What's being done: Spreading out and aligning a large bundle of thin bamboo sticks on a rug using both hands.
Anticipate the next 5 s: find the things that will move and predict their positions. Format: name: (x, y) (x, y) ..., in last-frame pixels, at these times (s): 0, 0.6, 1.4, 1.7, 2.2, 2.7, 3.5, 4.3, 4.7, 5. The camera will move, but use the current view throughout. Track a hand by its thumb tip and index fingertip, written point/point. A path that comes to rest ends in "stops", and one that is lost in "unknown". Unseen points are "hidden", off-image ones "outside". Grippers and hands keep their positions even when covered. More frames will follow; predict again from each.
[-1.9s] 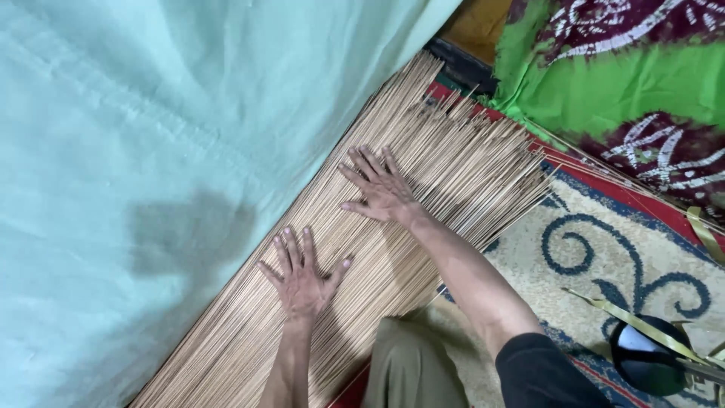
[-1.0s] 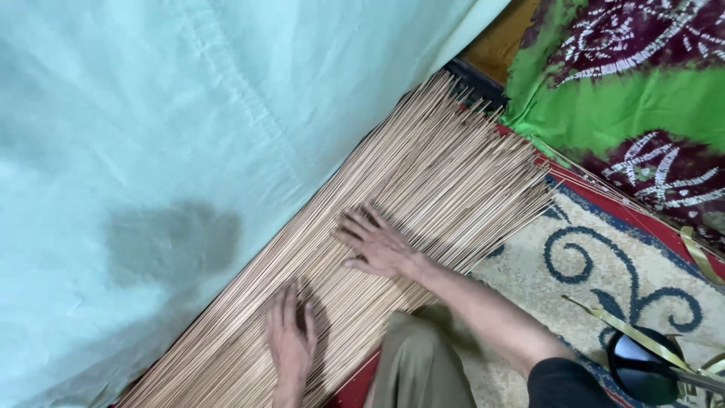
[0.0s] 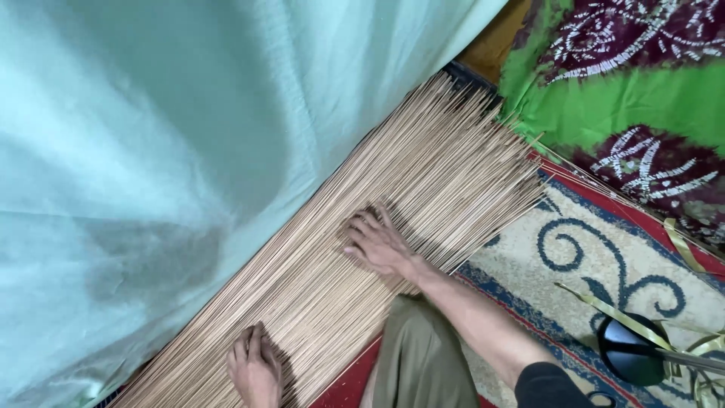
left hand: (267, 340)/(262, 329) (272, 317)/(267, 305) (252, 310)/(255, 302) (275, 310)/(265, 293) (240, 320)/(249, 311) (300, 314)/(288, 295) (314, 303)/(304, 292) (299, 302)/(288, 289) (300, 299)/(304, 285) (338, 281)/(331, 271)
right hand: (347, 250)/(344, 233) (351, 243)/(338, 226) (357, 213)/(328, 205) (318, 259)/(305, 254) (342, 233)/(329, 211) (340, 268)/(328, 246) (365, 250)/(357, 231) (350, 273)/(331, 239) (376, 224)/(361, 222) (351, 260)/(338, 258)

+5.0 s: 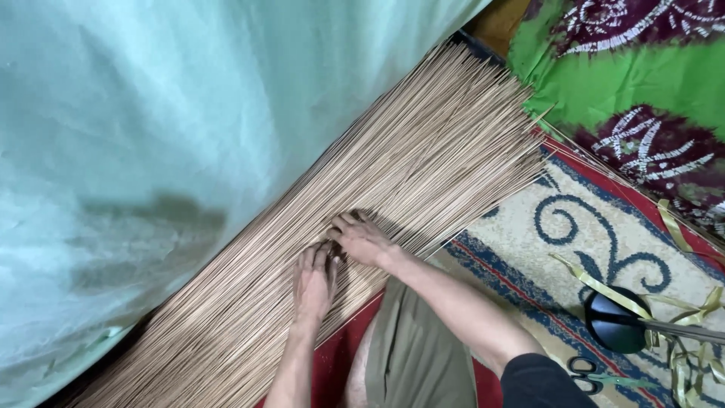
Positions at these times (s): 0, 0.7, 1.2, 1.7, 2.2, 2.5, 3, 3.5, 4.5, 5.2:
bundle of thin bamboo sticks: (319, 238) (322, 233) (329, 234) (331, 232) (329, 237) (329, 237) (321, 247) (328, 238) (333, 231) (347, 216)
left hand: (333, 260)/(328, 250) (309, 276)/(298, 261) (291, 273)/(292, 265) (301, 280)/(287, 268) (304, 274)/(301, 267) (291, 293)/(285, 276) (306, 291)/(278, 279) (342, 276)/(334, 267) (333, 302)/(304, 282) (371, 281)/(360, 265)
right hand: (347, 241)/(334, 238) (395, 236)/(376, 221) (383, 214)/(363, 203) (367, 206)/(367, 190) (363, 237)/(350, 228) (381, 227)/(376, 199) (342, 252)/(333, 228) (376, 268)/(352, 250) (376, 261)/(363, 247) (428, 244)/(404, 226)

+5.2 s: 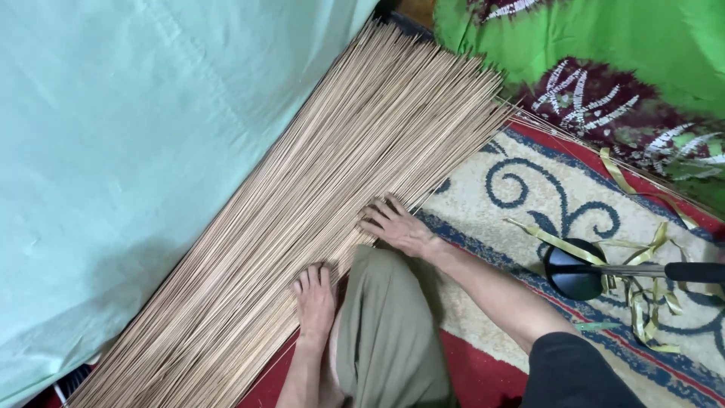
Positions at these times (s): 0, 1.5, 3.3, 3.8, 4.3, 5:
bundle of thin bamboo sticks: (301, 220) (300, 220) (301, 224) (298, 233) (303, 232) (317, 218)
left hand: (339, 281)/(326, 267) (295, 314)/(283, 280) (303, 291)/(292, 275) (298, 301)/(285, 290) (304, 299)/(290, 282) (295, 301)/(280, 291)
right hand: (389, 232)/(361, 219) (388, 189)/(372, 183) (360, 222)/(342, 211) (351, 235)/(335, 219) (332, 261)/(315, 245) (343, 252)/(332, 231)

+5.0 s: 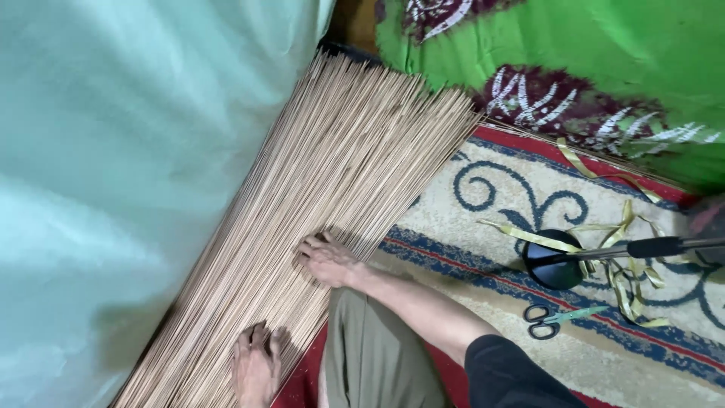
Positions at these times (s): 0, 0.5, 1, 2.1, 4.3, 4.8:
bundle of thin bamboo sticks: (285, 247) (291, 238) (288, 241) (276, 261) (281, 243) (281, 245)
left hand: (275, 335)/(260, 327) (284, 325)/(269, 318) (284, 325)/(275, 321) (297, 307)/(294, 312) (307, 326)/(297, 315) (318, 331)/(310, 314)
right hand: (316, 276)/(303, 258) (310, 265)/(305, 253) (323, 269)/(313, 259) (325, 264)/(323, 271) (376, 237)/(362, 226) (383, 230)/(360, 220)

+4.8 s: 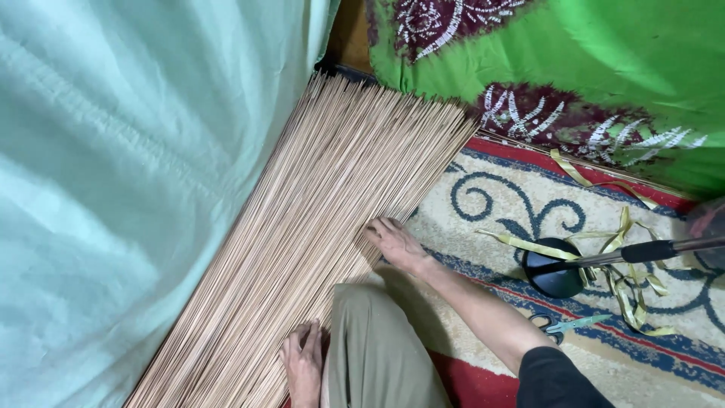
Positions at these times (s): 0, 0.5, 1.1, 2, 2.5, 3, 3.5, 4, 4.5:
bundle of thin bamboo sticks: (288, 254) (287, 242) (299, 234) (303, 228) (304, 226) (298, 234) (298, 230) (294, 246) (298, 248)
left hand: (322, 338)/(315, 321) (317, 323)/(304, 312) (330, 301)/(324, 287) (331, 296)/(336, 286) (337, 295)/(336, 284) (330, 318)/(328, 312) (328, 340)/(317, 320) (304, 328)/(272, 306) (282, 331)/(276, 318)
right hand: (385, 239)/(364, 229) (378, 221)/(373, 214) (383, 262)/(371, 248) (410, 222)/(396, 213) (407, 247)/(385, 236) (390, 235)/(366, 220) (375, 236)/(366, 212) (336, 255)/(324, 234) (359, 216)/(350, 214)

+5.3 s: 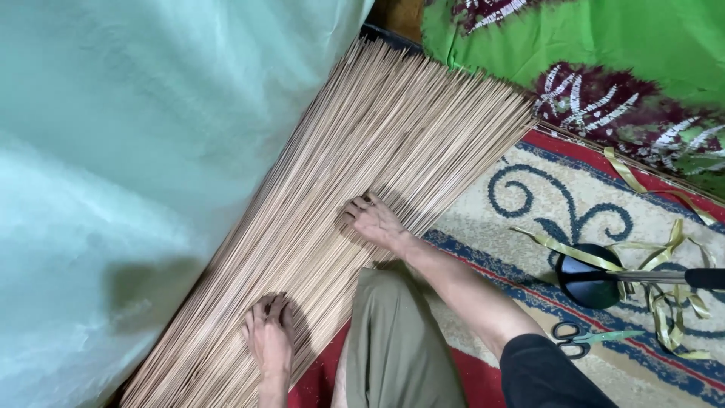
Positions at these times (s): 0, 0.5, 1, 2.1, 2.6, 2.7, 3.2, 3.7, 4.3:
left hand: (291, 307)/(282, 297) (308, 285)/(303, 270) (315, 293)/(310, 284) (333, 272)/(329, 260) (311, 304)/(309, 297) (310, 302)/(310, 296) (314, 285)/(310, 274) (317, 280)/(314, 274) (312, 280)/(304, 270)
right hand: (370, 194)/(354, 199) (354, 254)/(342, 239) (370, 229)/(361, 221) (375, 226)/(366, 224) (364, 239)/(352, 229) (374, 212)/(355, 215) (389, 217)/(363, 206) (391, 218)/(372, 207) (345, 248)/(320, 230)

